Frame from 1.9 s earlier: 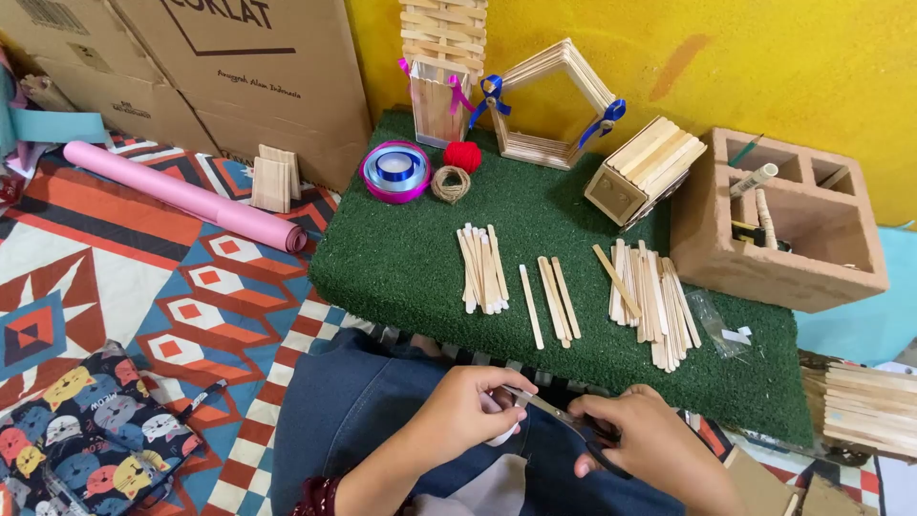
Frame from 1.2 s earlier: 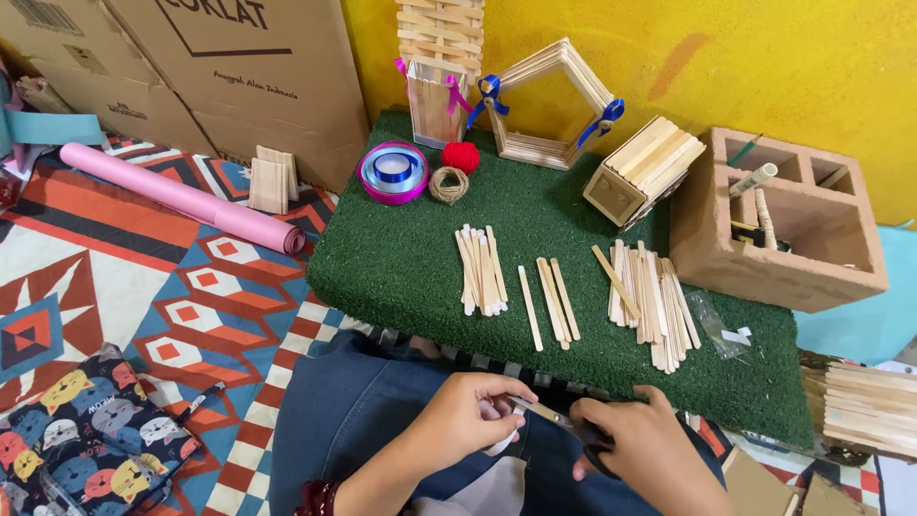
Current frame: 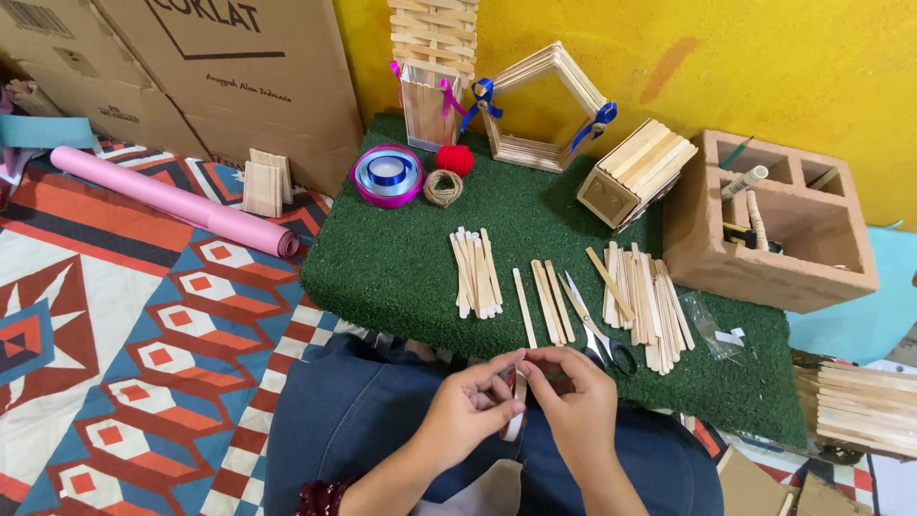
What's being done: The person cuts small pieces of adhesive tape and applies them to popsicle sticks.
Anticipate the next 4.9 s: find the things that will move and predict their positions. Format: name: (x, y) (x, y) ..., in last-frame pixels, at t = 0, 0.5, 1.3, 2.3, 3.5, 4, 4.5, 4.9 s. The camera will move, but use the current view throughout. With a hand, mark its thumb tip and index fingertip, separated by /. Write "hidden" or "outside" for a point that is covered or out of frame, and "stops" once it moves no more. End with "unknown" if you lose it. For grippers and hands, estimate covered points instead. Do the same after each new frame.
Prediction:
roll of white adhesive tape: (516, 406) (518, 414) (508, 400) (500, 367) (491, 363) (491, 357) (488, 362) (480, 376)
wooden popsicle stick: (524, 308) (524, 308) (488, 350) (482, 387) (520, 291) stops
left hand: (517, 412)/(523, 356) (516, 417)/(474, 324) (507, 379)/(514, 380) (513, 395)/(514, 386) (493, 386)/(497, 338) (499, 401)/(500, 339) (498, 388)/(507, 364) (486, 375)/(493, 361)
right hand: (525, 371)/(526, 360) (533, 369)/(534, 363) (529, 403)/(531, 395) (527, 394)/(526, 396) (519, 335)/(531, 332) (505, 382)/(507, 366) (523, 396)/(520, 381) (600, 381)/(613, 347)

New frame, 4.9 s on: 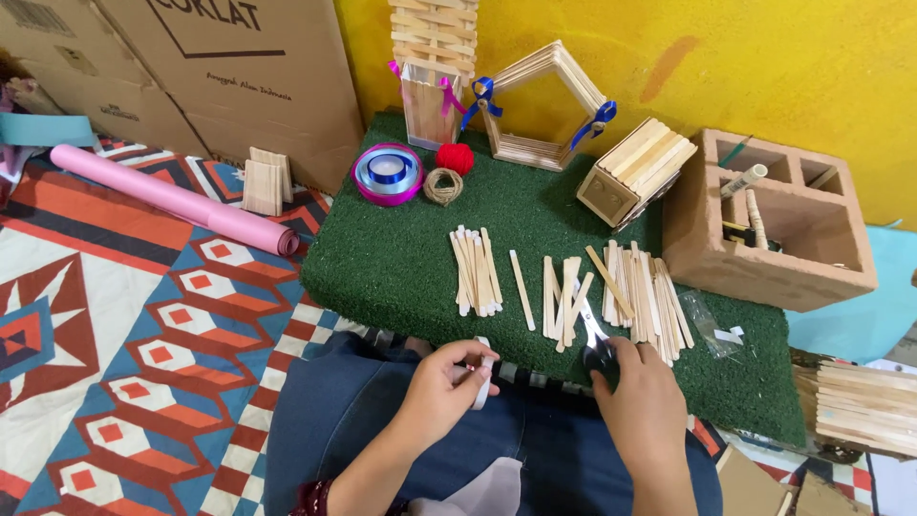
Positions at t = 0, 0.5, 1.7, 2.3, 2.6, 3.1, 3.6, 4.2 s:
black-handled scissors: (595, 335) (621, 330) (566, 418) (570, 425) (570, 432) (676, 350) (699, 351) (696, 352)
roll of white adhesive tape: (481, 374) (486, 386) (488, 414) (494, 421) (498, 427) (491, 404) (504, 407) (524, 416)
left hand: (487, 374)/(494, 359) (488, 388)/(499, 365) (499, 413)/(515, 390) (503, 421)/(520, 401) (506, 433)/(525, 401) (494, 400)/(506, 367) (507, 406)/(518, 378) (528, 417)/(541, 374)
right hand: (601, 380)/(614, 346) (647, 367)/(642, 331) (573, 484)/(571, 423) (568, 485)/(579, 432) (570, 491)/(584, 442) (672, 389)/(693, 361) (718, 393)/(717, 363) (544, 387)/(546, 370)

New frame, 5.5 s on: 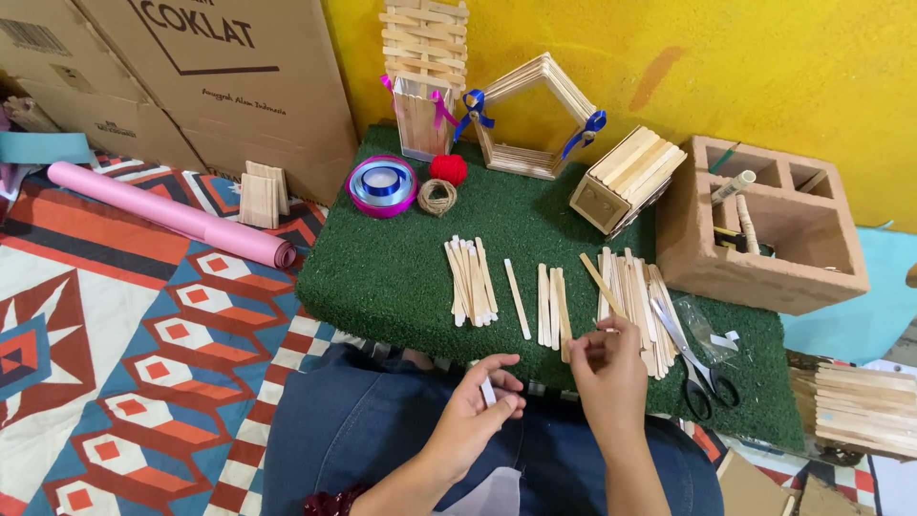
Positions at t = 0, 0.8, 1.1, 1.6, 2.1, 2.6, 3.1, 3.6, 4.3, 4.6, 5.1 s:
roll of white adhesive tape: (487, 393) (482, 395) (484, 395) (483, 395) (480, 394) (489, 393) (470, 376) (486, 385) (475, 383) (512, 402) (497, 394)
wooden popsicle stick: (565, 318) (524, 410) (524, 414) (522, 414) (518, 419) (529, 419) (509, 378) (580, 328) stops
left hand: (512, 404)/(516, 360) (508, 426)/(519, 394) (513, 437)/(528, 406) (512, 440)/(527, 409) (511, 440)/(525, 408) (512, 446)/(537, 420) (510, 404)/(512, 369) (495, 412)/(487, 340) (498, 435)/(503, 353) (505, 430)/(528, 384) (497, 414)/(518, 385)
right hand: (572, 347)/(601, 325) (562, 407)/(562, 391) (551, 404)/(545, 396) (551, 408)/(544, 399) (541, 412)/(539, 397) (550, 406)/(550, 398) (504, 435)/(514, 393) (589, 356)/(603, 345) (504, 415)/(511, 391) (528, 418)/(531, 406) (710, 409)/(720, 380)

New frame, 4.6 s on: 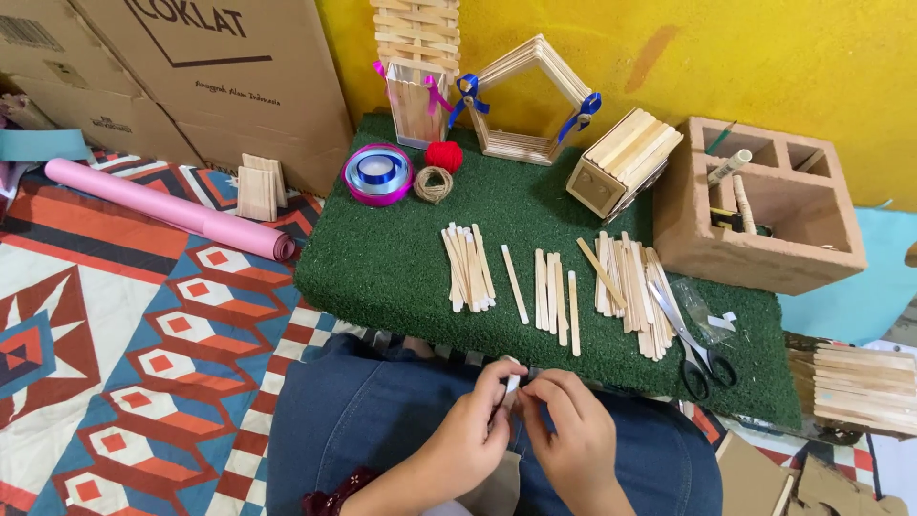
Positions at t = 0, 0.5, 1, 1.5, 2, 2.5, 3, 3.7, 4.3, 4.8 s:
black-handled scissors: (689, 341) (694, 346) (698, 362) (571, 433) (572, 438) (573, 438) (628, 386) (665, 323) stops
roll of white adhesive tape: (509, 387) (494, 380) (494, 390) (503, 422) (506, 433) (507, 437) (501, 414) (511, 412) (514, 406) (492, 402)
left hand: (503, 415)/(524, 369) (494, 400)/(515, 371) (494, 395)/(507, 358) (507, 431)/(526, 392) (509, 448)/(533, 413) (511, 456)/(533, 416) (502, 435)/(517, 380) (512, 429)/(520, 371) (515, 428)/(517, 359) (498, 399)/(504, 348)
right hand: (525, 402)/(528, 391) (707, 390)/(717, 361) (702, 397)/(707, 346) (566, 491)/(577, 439) (566, 498)/(580, 449) (573, 499)/(586, 449) (617, 431)/(633, 387) (677, 373)/(692, 347) (523, 371)/(525, 370) (581, 351)/(601, 333)

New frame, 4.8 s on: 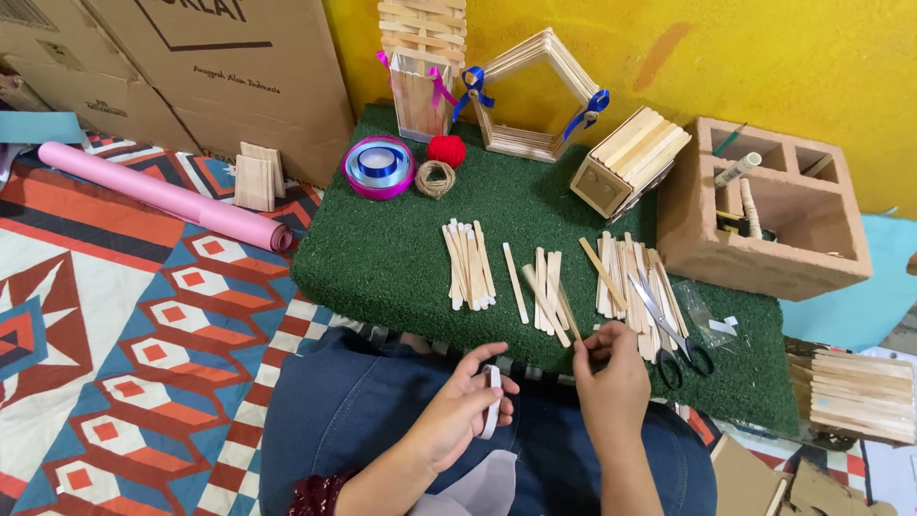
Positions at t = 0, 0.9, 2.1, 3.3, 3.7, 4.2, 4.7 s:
roll of white adhesive tape: (490, 400) (469, 370) (472, 371) (460, 402) (464, 401) (472, 392) (481, 381)
wooden popsicle stick: (514, 282) (514, 282) (514, 282) (514, 282) (512, 269) (493, 261) (493, 261)
wooden popsicle stick: (569, 314) (468, 379) (472, 403) (465, 383) (468, 383) (475, 377) hidden
left hand: (496, 397)/(503, 346) (494, 380)/(498, 364) (505, 397)/(511, 386) (469, 396)/(487, 371) (473, 387)/(492, 370) (469, 400)/(485, 358) (489, 422)/(484, 363)
right hand: (581, 350)/(601, 333) (520, 393)/(520, 390) (516, 392)/(518, 391) (495, 304)/(506, 288) (529, 310)/(527, 298) (508, 325)/(502, 301) (495, 415)/(500, 383)

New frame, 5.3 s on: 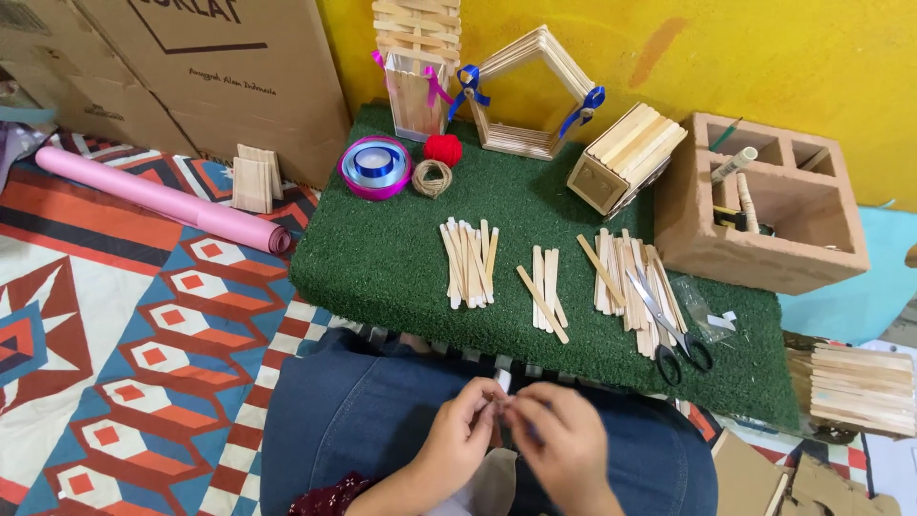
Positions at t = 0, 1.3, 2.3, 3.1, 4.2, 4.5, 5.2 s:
black-handled scissors: (665, 325) (658, 405) (561, 439) (561, 438) (698, 341) stops
roll of white adhesive tape: (499, 396) (500, 426) (499, 438) (509, 444) (513, 413) (520, 415) (491, 400)
left hand: (493, 415)/(506, 401) (494, 412)/(509, 388) (506, 436)/(521, 407) (508, 445)/(524, 415) (500, 405)/(511, 373) (513, 415)/(521, 383) (505, 410)/(514, 368)
right hand: (513, 418)/(515, 402) (628, 442)/(651, 378) (557, 505)/(573, 455) (555, 515)/(576, 441) (700, 380)/(713, 367) (545, 401)/(540, 384) (566, 348)/(577, 327)

